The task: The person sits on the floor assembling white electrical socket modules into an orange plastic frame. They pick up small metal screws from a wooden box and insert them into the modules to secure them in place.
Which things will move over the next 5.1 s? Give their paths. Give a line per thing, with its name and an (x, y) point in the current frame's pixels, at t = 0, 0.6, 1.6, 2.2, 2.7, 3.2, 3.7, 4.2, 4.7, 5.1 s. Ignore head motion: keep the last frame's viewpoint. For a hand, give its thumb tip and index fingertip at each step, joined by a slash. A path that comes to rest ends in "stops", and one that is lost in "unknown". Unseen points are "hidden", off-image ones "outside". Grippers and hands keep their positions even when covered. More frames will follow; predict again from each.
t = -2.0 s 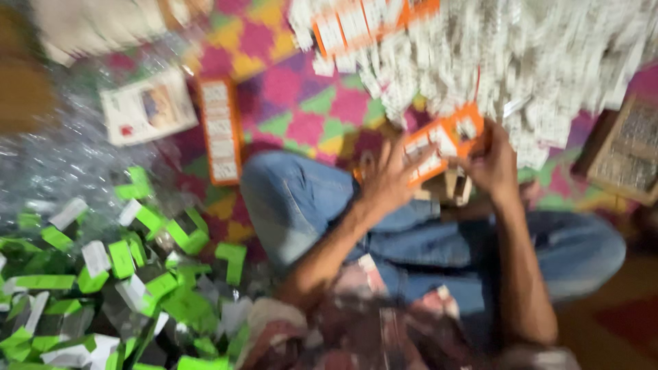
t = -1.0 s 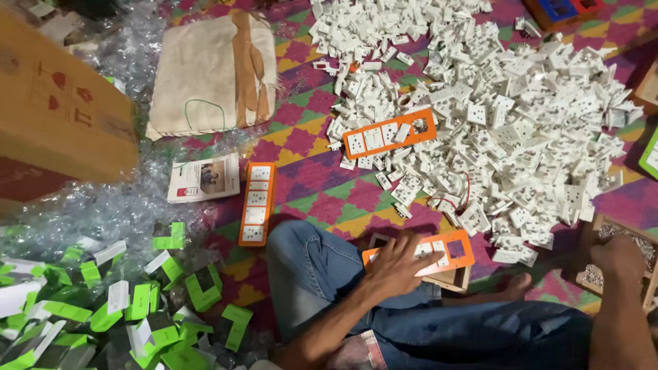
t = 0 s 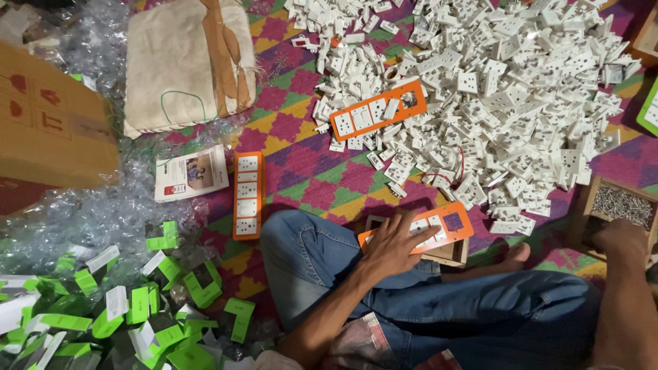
right hand: (582, 240)/(603, 237) (599, 232)/(613, 232) (608, 208)/(614, 207) (598, 214)/(604, 217) (612, 217)/(607, 206) (606, 213)/(608, 207) (616, 215)/(611, 206) (614, 216)/(609, 208) (624, 213)/(617, 210) (541, 196)/(532, 188)

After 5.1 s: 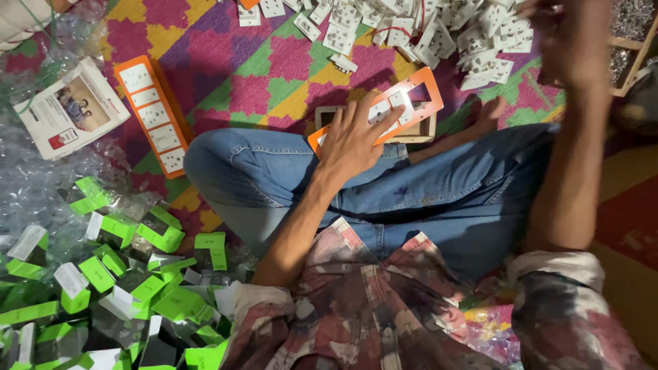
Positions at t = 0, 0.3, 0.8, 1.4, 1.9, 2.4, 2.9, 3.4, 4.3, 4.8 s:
orange plastic frame with white socket modules: (375, 114) (375, 116) (374, 119) (371, 121) (368, 127) (366, 126) (365, 124) (367, 128) stops
right hand: (525, 24)/(515, 13) (437, 80)/(425, 71) (412, 91)/(405, 80) (411, 95)/(406, 85) (410, 96)/(408, 89) (404, 103)/(403, 91) (409, 100)/(409, 90) (405, 96)/(406, 82) (401, 90)/(405, 84) (399, 92)/(406, 84)

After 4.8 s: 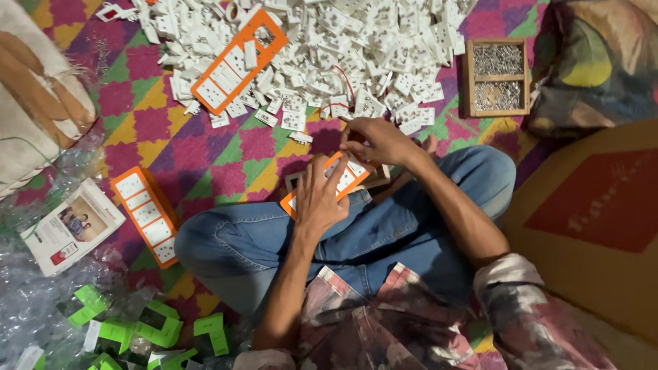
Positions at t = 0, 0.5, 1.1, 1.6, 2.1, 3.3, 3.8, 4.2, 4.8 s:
orange plastic frame with white socket modules: (327, 183) (328, 188) (329, 186) (328, 188) (328, 188) (328, 188) (327, 187) (333, 171) (275, 166)
left hand: (344, 197)/(345, 155) (344, 199)/(346, 158) (346, 199)/(347, 158) (346, 198)/(346, 159) (345, 199)/(346, 159) (346, 200)/(346, 160) (346, 199)/(347, 159) (344, 190)/(338, 148) (278, 166)/(277, 150)
right hand: (342, 148)/(347, 141) (343, 154)/(347, 141) (343, 154)/(349, 143) (343, 155)/(349, 143) (343, 155)/(349, 143) (342, 156)/(348, 143) (342, 155)/(348, 142) (401, 101)/(404, 92) (484, 87)/(487, 87)

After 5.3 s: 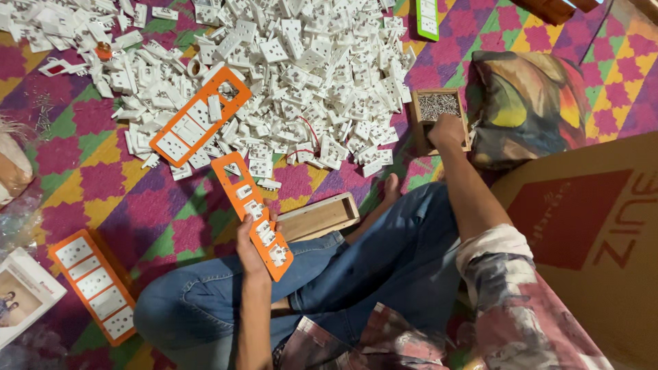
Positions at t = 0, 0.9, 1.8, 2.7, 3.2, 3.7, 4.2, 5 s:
orange plastic frame with white socket modules: (252, 216) (261, 216) (268, 215) (281, 219) (287, 220) stops
left hand: (247, 217)/(258, 200) (257, 214)/(269, 199) (265, 213)/(272, 199) (277, 213)/(285, 201) (277, 215)/(293, 203) (276, 214)/(296, 205) (278, 216)/(298, 205) (272, 216)/(294, 204)
right hand: (432, 133)/(439, 127) (426, 137)/(437, 130) (421, 116)/(431, 115) (354, 150)/(346, 141) (307, 195)/(301, 190) (299, 198)/(296, 192) stops

